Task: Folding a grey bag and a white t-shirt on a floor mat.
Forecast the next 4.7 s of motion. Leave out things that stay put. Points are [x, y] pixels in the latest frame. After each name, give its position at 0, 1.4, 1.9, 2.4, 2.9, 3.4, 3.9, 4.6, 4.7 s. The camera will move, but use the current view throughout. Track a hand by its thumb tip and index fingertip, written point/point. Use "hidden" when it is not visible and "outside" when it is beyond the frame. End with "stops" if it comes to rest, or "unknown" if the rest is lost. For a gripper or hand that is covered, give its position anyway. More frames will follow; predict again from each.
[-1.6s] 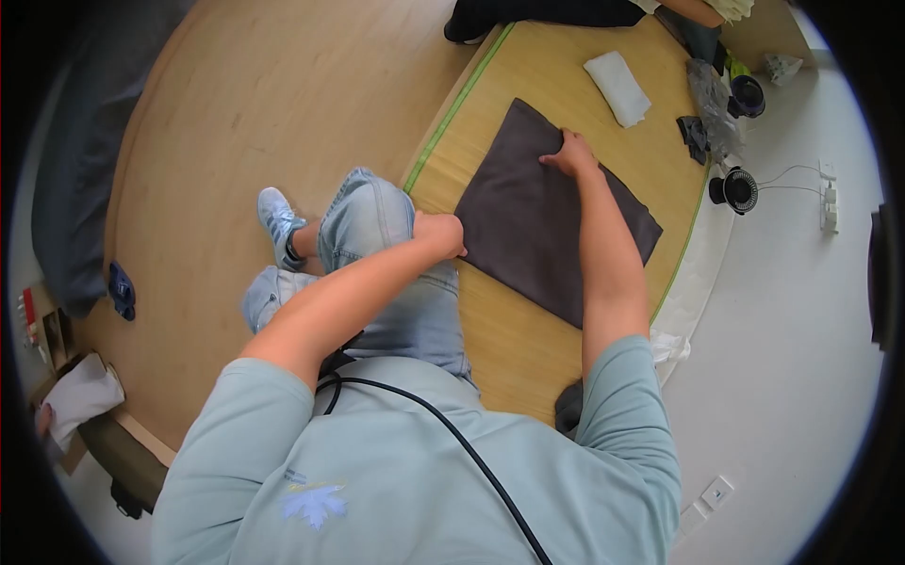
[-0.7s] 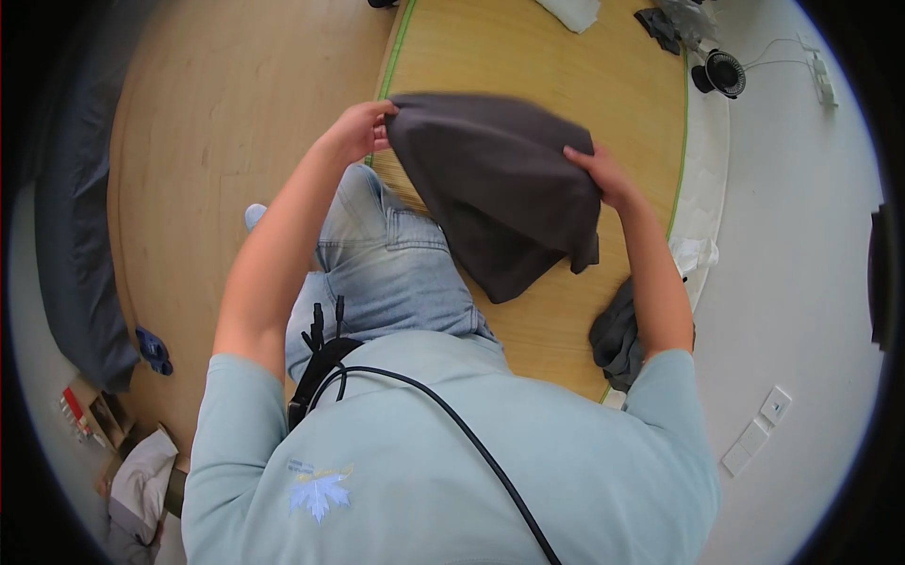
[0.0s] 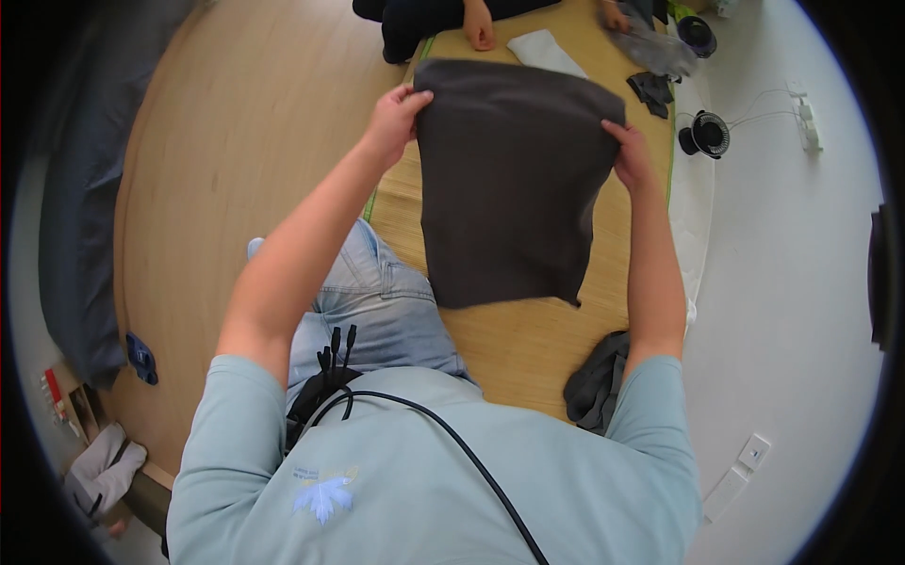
dark purple-grey cloth: [509, 177] [506, 211] [505, 205] [507, 206] [506, 196] [508, 193] [509, 190] [506, 197] [505, 197]
left hand: [433, 95]/[435, 94] [434, 279]/[438, 272] [423, 256]/[419, 241] [429, 273]/[430, 255] [431, 254]/[427, 248] [439, 247]/[442, 242] [434, 245]/[438, 239] stops
right hand: [606, 121]/[599, 115] [545, 318]/[549, 313] [552, 293]/[557, 286] [528, 305]/[532, 293] [539, 274]/[543, 274] [547, 273]/[553, 271] [538, 281]/[541, 273] [531, 271]/[534, 261] [519, 279]/[524, 264]

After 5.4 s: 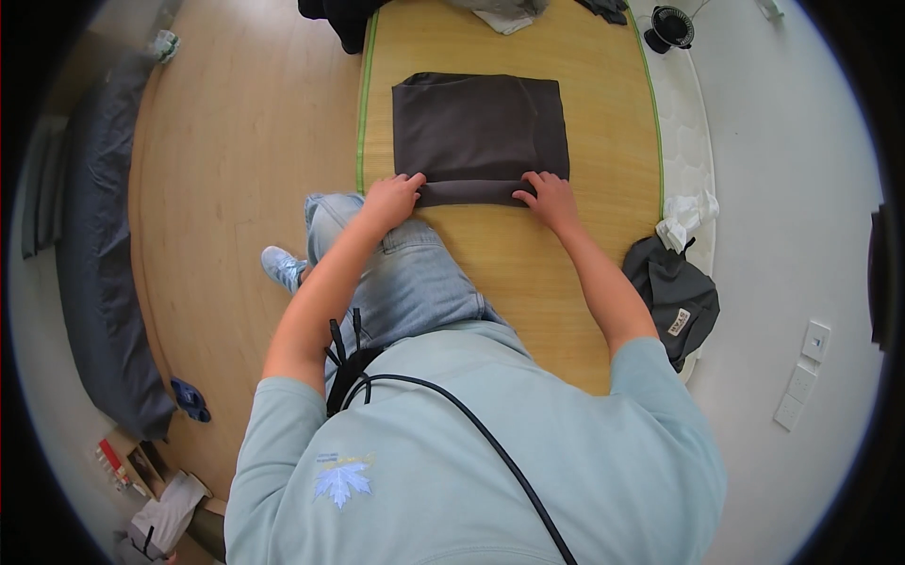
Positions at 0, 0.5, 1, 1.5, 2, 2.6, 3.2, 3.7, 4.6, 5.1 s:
dark purple-grey cloth: [481, 140] [480, 138] [482, 156] [481, 155] [481, 154] [482, 159] [475, 171] stops
left hand: [418, 198]/[422, 189] [430, 192]/[431, 183] [424, 204]/[427, 191] [427, 199]/[433, 187] [420, 190]/[430, 172] [424, 193]/[430, 182] [422, 199]/[428, 185] [414, 186]/[444, 176] [420, 185]/[425, 169] [460, 207]/[462, 162]
right hand: [522, 191]/[530, 182] [515, 196]/[519, 176] [513, 204]/[523, 194] [505, 210]/[507, 178] [508, 196]/[528, 180] [499, 208]/[514, 174] [496, 196]/[502, 179] [485, 196]/[497, 168] [592, 208]/[610, 196] [593, 206]/[610, 195]

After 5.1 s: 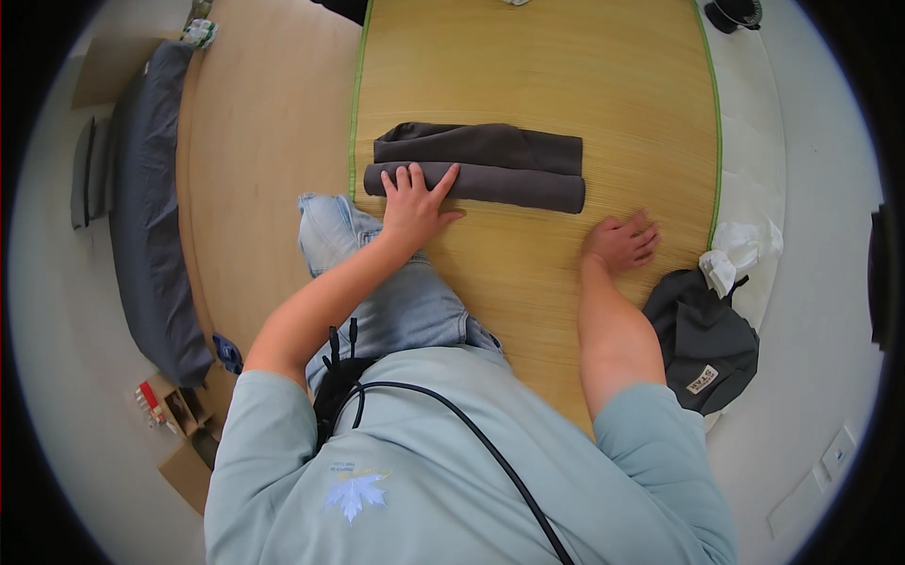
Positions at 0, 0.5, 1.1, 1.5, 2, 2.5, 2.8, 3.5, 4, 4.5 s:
dark purple-grey cloth: [479, 172] [475, 167] [477, 163] [479, 160] [477, 148] [479, 128] [481, 129] [480, 129] [443, 163] [364, 253]
left hand: [460, 213]/[459, 164] [471, 210]/[460, 144] unknown
right hand: [626, 220]/[649, 208] [627, 221]/[649, 208] [628, 223]/[651, 210] [626, 224]/[650, 212] [625, 223]/[650, 211] [625, 224]/[650, 211] [629, 222]/[652, 211] [528, 139]/[514, 110] [538, 171]/[525, 151] [460, 258]/[445, 222]

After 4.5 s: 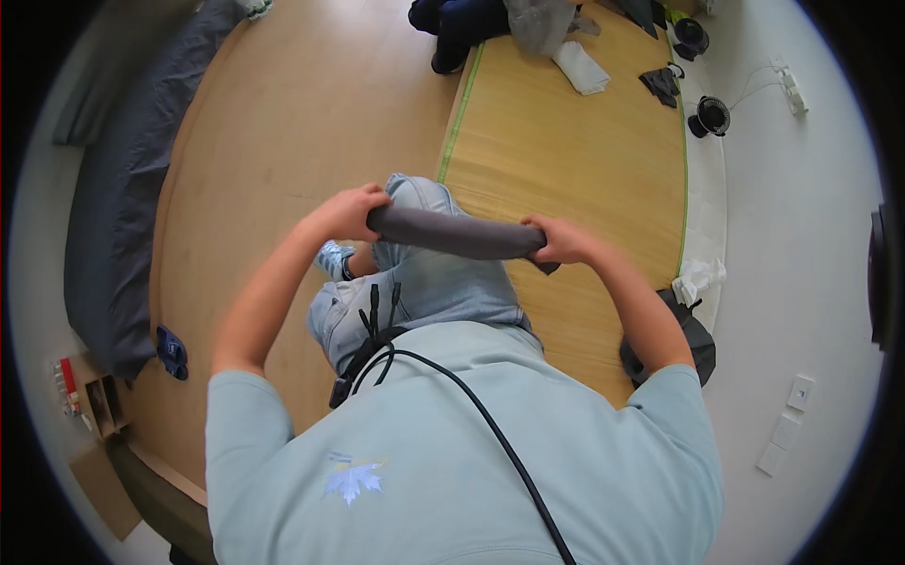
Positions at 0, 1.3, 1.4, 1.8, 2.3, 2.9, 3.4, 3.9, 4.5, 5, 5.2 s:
dark purple-grey cloth: [457, 234] [449, 209] [441, 210] [443, 211] [450, 202] [447, 193] [445, 189] [447, 159] [479, 193] [523, 245] [524, 255]
left hand: [378, 231]/[396, 200] [365, 212]/[366, 195] [355, 196]/[363, 192] [358, 187]/[364, 190] [358, 187]/[361, 175] [360, 175]/[361, 179] [359, 185]/[364, 187] [349, 160]/[354, 161] [385, 162]/[386, 161] [482, 171]/[476, 161] [488, 188]/[480, 177]
right hand: [538, 251]/[527, 224] [516, 238]/[515, 210] [517, 231]/[515, 212] [528, 202]/[521, 202] [532, 196]/[532, 187] [548, 176]/[541, 176] [539, 178]/[537, 183] [544, 144]/[536, 144] [572, 205]/[562, 201] [570, 299]/[568, 288] [566, 308]/[568, 303]

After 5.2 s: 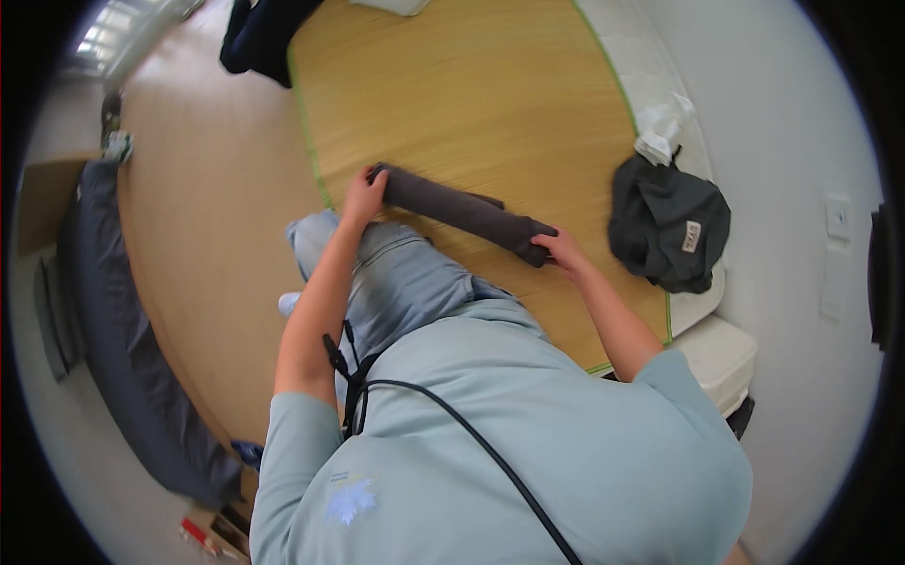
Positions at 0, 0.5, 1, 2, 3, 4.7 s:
dark purple-grey cloth: [461, 210] [449, 209] [480, 219] [613, 69] stops
grey shorts with white patch: [669, 223] [669, 223] [669, 223] [669, 223] [748, 263] [321, 253]
left hand: [384, 172]/[373, 165] [341, 231]/[336, 215] [352, 225]/[351, 216] [356, 234]/[361, 231] [363, 228]/[368, 223] [245, 265]/[249, 254]
right hand: [534, 238]/[536, 229] [474, 233]/[481, 186] [493, 228]/[494, 207] [628, 128]/[650, 122] [870, 243]/[863, 215] [433, 170]/[433, 155]

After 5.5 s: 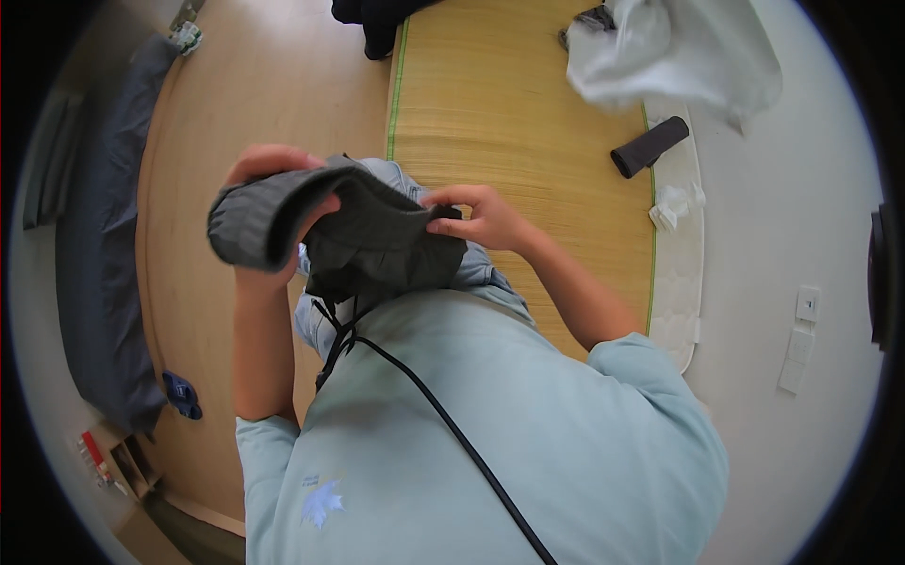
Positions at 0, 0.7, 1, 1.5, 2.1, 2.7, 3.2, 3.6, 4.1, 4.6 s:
grey shorts with white patch: [365, 237] [383, 237] [362, 239] [367, 235] [371, 243] [434, 129] [588, 74] [521, 136] [453, 217] [605, 85]
white t-shirt: [674, 56] [674, 56] [518, 166] [616, 188] [660, 284] stops
left hand: [335, 197]/[306, 162] [255, 233]/[242, 217] [227, 254]/[225, 240] [242, 248]/[238, 233] [273, 249]/[270, 234] outside outside [401, 67]/[397, 39] [341, 287]/[343, 275] outside
right hand: [435, 230]/[426, 185] [517, 255]/[498, 241] [545, 222]/[561, 198] [677, 203]/[673, 183] [586, 233]/[594, 209] [638, 70]/[635, 46] [767, 72]/[770, 62] [675, 163]/[674, 133] [555, 329]/[541, 321] [799, 121]/[816, 113]

